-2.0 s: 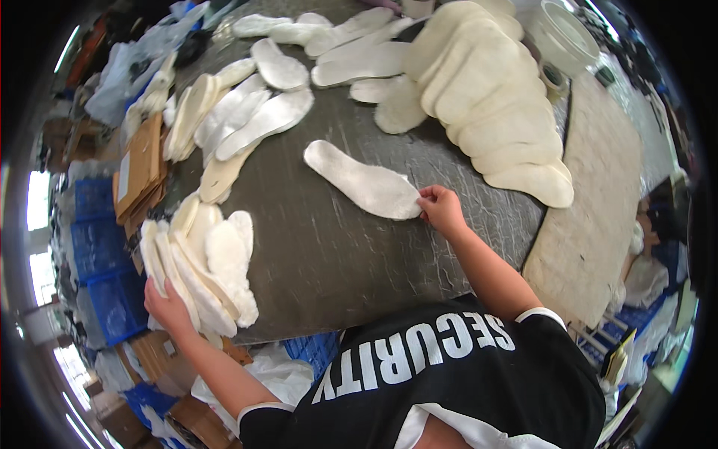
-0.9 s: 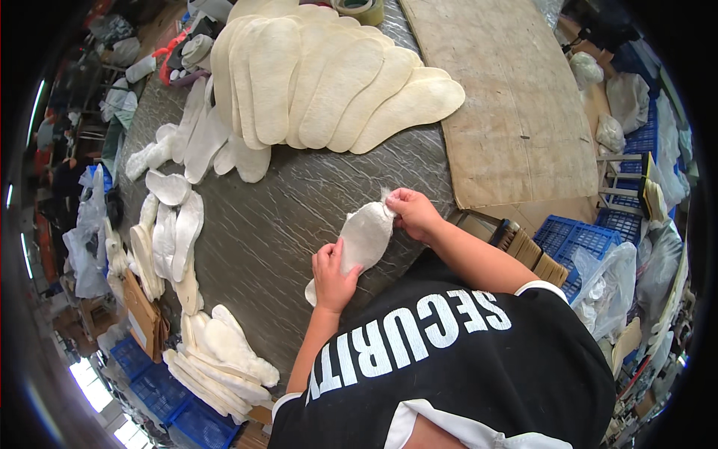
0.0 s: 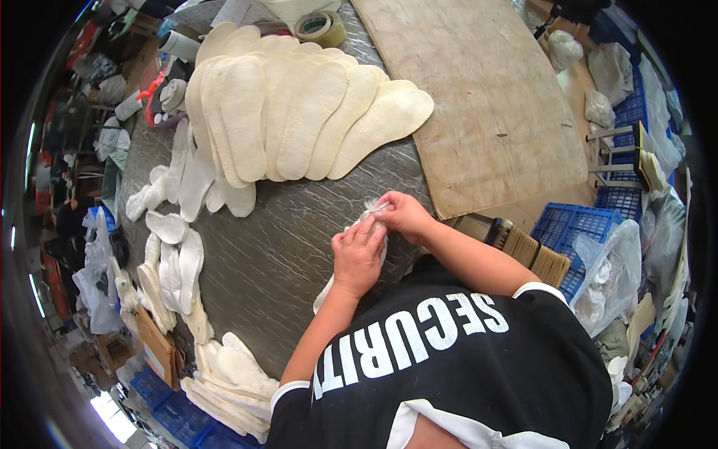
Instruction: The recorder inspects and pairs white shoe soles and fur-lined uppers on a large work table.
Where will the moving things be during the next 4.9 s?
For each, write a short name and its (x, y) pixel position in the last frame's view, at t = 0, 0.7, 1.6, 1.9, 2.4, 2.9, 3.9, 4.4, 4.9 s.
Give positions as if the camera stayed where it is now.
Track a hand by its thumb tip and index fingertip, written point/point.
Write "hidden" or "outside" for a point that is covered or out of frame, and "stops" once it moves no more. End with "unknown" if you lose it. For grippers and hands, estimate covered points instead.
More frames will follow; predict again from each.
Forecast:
white fur insole liner with tufted toe: (353, 256) (353, 265) (353, 265) (353, 265) (366, 258) (379, 220) (385, 219) stops
cream insole marked 6: (311, 120) (311, 120) (391, 94) (307, 188) (276, 307) (356, 265) (361, 256) stops
left hand: (378, 247)/(381, 231) (304, 170)/(278, 163) (294, 177)/(290, 168) (322, 222)/(294, 202) (265, 321)/(278, 286) (362, 298)/(339, 262) (359, 287)/(344, 253) (362, 287)/(346, 252) (364, 286)/(348, 251)
right hand: (374, 215)/(375, 209) (384, 198)/(385, 183) (382, 96)/(369, 86) (338, 248)/(331, 231) (392, 201)/(394, 202) (391, 210)/(392, 207) stops

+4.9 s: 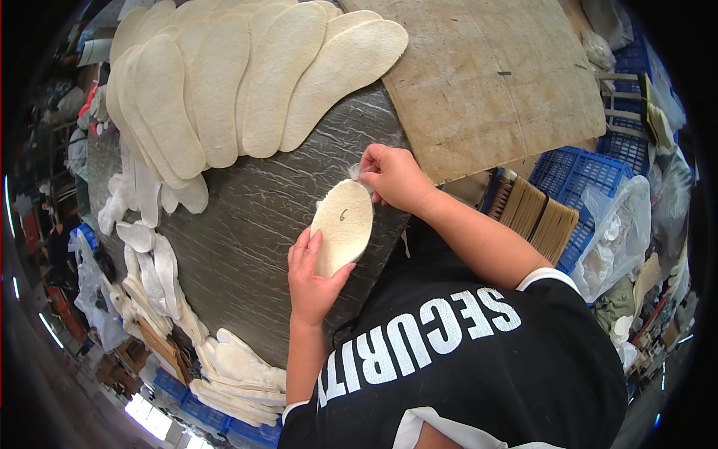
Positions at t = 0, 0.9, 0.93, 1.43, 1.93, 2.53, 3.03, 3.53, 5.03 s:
white fur insole liner with tufted toe: (361, 184) (319, 247) (317, 249) (301, 248) (289, 266) (278, 294) (282, 298) (274, 302) (280, 304)
cream insole marked 6: (339, 238) (342, 244) (342, 245) (344, 249) (340, 257) (335, 252) (327, 259) stops
left hand: (346, 268)/(320, 233) (360, 271)/(324, 230) (359, 271)/(322, 230) (320, 293)/(310, 280) (316, 286)/(312, 283) (297, 295)/(300, 288) (321, 288)/(322, 287) (317, 294)/(318, 292) (311, 293)/(318, 287)
right hand: (361, 178)/(364, 175) (371, 256)/(321, 219) (373, 256)/(321, 221) (384, 249)/(328, 212) (344, 237)/(329, 229) (329, 278)/(319, 271) (320, 272)/(318, 267) (316, 270)/(317, 261) (331, 285)/(321, 280)

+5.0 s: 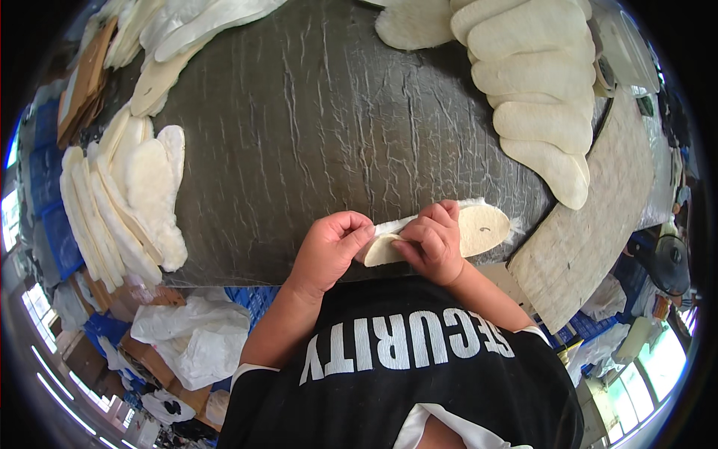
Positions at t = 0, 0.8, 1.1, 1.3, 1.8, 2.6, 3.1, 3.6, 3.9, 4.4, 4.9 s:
white fur insole liner with tufted toe: (398, 226) (398, 227) (397, 230) (391, 235) (391, 241) (399, 240) (418, 263) (423, 280) (428, 284) (397, 282) (406, 271)
cream insole marked 6: (438, 236) (440, 238) (421, 242) (419, 244) (419, 248) (414, 260) (420, 249) (425, 268) (425, 269) (394, 263) (404, 258)
left hand: (370, 230)/(375, 230) (376, 240)/(374, 228) (362, 251)/(358, 228) (361, 253)/(359, 232) (374, 257)/(371, 243) (377, 247)/(375, 240) (377, 267)/(374, 249) (391, 263)/(382, 258) (389, 264)/(380, 261) (370, 275)/(373, 247) (387, 273)/(389, 247)
right hand: (393, 243)/(407, 236) (390, 245)/(405, 237) (394, 246)/(408, 220) (395, 252)/(404, 229) (398, 256)/(405, 235) (397, 253)/(402, 241) (403, 232)/(389, 244) (388, 259)/(379, 271) (409, 260)/(392, 254) (401, 279)/(398, 263) (417, 274)/(411, 250)

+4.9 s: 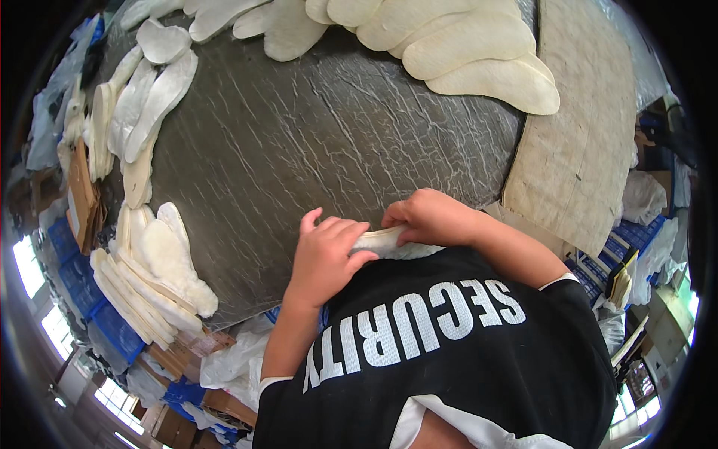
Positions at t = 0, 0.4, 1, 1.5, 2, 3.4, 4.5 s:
white fur insole liner with tufted toe: (390, 247) (392, 243) (395, 235) (399, 151) (417, 190) (403, 200) (412, 188)
cream insole marked 6: (384, 236) (389, 222) (382, 218) (375, 214) (395, 230) (379, 233) (382, 228)
left hand: (371, 256)/(363, 232) (371, 246)/(365, 240) (345, 223)/(350, 218) (350, 193)/(345, 174) (395, 208)/(407, 188) (384, 208)/(391, 197) (394, 207)/(403, 199)
right hand: (403, 247)/(390, 226) (415, 239)/(405, 215) (483, 245)/(397, 173) (398, 191)/(400, 175) (415, 178)/(410, 190) (422, 166)/(407, 178) (420, 179)/(417, 189)

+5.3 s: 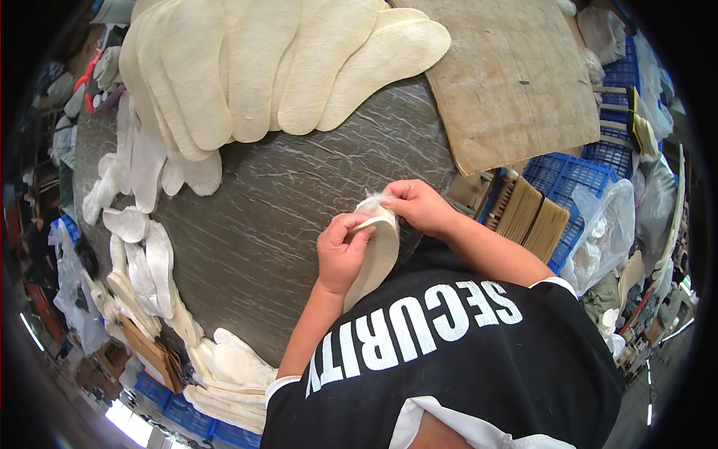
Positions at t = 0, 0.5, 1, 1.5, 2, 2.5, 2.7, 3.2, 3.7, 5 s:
white fur insole liner with tufted toe: (376, 211) (375, 207) (375, 209) (379, 205) (395, 212) (415, 222) (407, 220) (369, 249) (386, 268) (386, 263)
cream insole marked 6: (374, 258) (373, 257) (371, 256) (374, 255) (390, 253) (412, 256) (392, 265) (350, 210) (370, 226) hidden
left hand: (372, 231)/(366, 223) (377, 223)/(376, 213) (372, 220)/(369, 210) (356, 234)/(332, 220) (399, 243)/(373, 219) (417, 254)/(396, 238) (387, 240)/(383, 234) (336, 216)/(346, 204) (374, 265)/(384, 258) (392, 261)/(371, 237)
right hand: (380, 202)/(378, 212) (376, 201)/(376, 210) (380, 218)/(377, 215) (384, 225)/(381, 211) (404, 229)/(400, 217) (414, 238)/(402, 216) (415, 220)/(391, 201) (390, 217)/(393, 203) (391, 240)/(386, 228) (393, 250)/(386, 244)

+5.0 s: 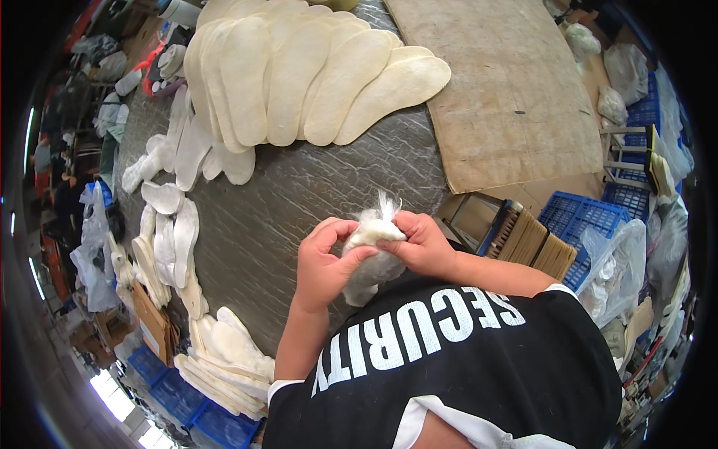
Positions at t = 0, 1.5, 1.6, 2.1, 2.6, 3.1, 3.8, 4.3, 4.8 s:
white fur insole liner with tufted toe: (370, 256) (311, 253) (295, 274) (312, 269) (328, 236) (207, 234) (117, 277) (128, 271) (128, 271)
cream insole marked 6: hidden (297, 251) (271, 264) (268, 275) (248, 277) (146, 276) (119, 274) (131, 271) (131, 271)
white fur insole liner: (165, 249) (165, 249) (165, 249) (165, 249) (165, 249) (165, 249) (165, 249) (170, 258) (220, 246)
left hand: (374, 254)/(360, 231) (321, 325)/(295, 271) (322, 294)/(304, 273) (296, 279)/(312, 268) (293, 276)/(307, 251) (226, 281)/(211, 271) (123, 281)/(114, 283) (184, 260)/(180, 259) (231, 268)/(222, 260)
right hand: (378, 246)/(373, 240) (342, 249)/(318, 244) (332, 266)/(308, 261) (335, 259)/(322, 260) (335, 245)/(323, 238) (322, 199)/(308, 189) (377, 205)/(376, 209) (310, 229)/(313, 228) (260, 209)/(257, 216)

